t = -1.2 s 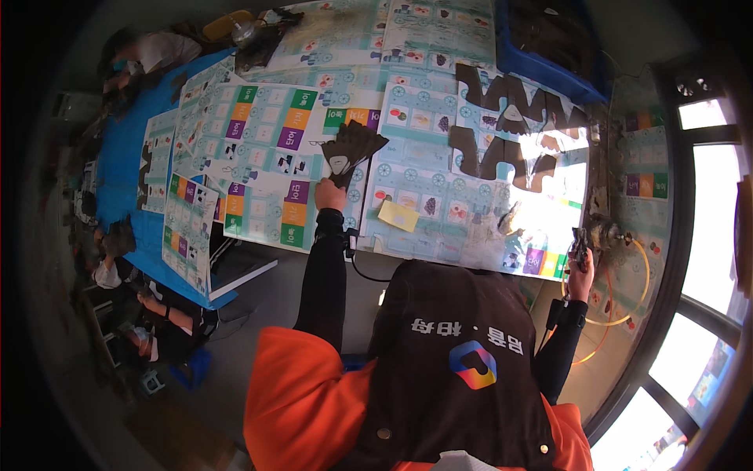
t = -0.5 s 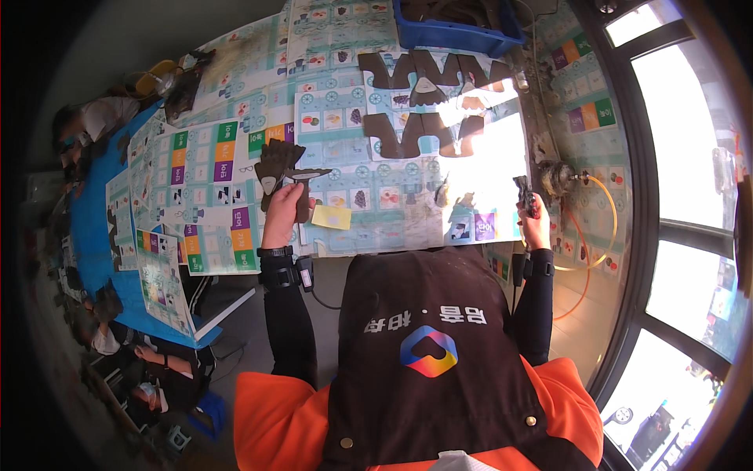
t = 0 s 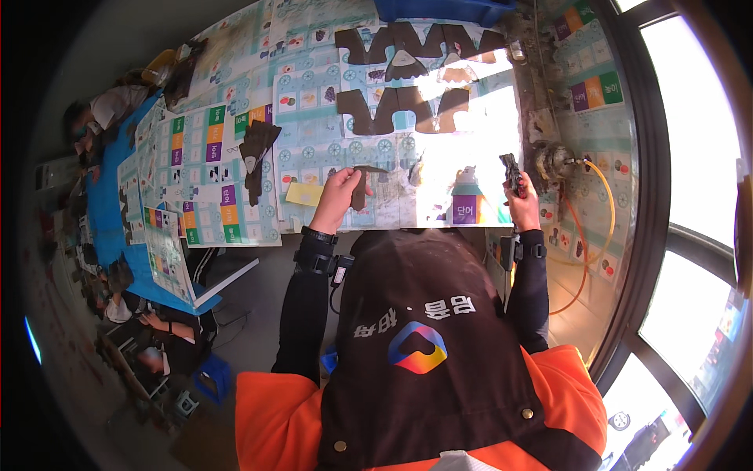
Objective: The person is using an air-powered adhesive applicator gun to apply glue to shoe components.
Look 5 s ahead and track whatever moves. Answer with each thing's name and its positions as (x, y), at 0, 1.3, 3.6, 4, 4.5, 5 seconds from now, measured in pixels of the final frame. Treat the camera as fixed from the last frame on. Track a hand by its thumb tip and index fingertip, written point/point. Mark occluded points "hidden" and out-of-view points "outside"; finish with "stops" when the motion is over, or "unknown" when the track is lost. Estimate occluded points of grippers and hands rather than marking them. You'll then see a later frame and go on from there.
black glue spray gun: (512, 173) (458, 178) (394, 196) stops
yellow card: (305, 194) (321, 198) (377, 209) stops
left hand: (358, 173)/(365, 180) (314, 199)/(313, 200) (372, 210)/(366, 219) stops
right hand: (508, 187)/(512, 174) (458, 194)/(464, 179) (405, 200)/(403, 193) stops

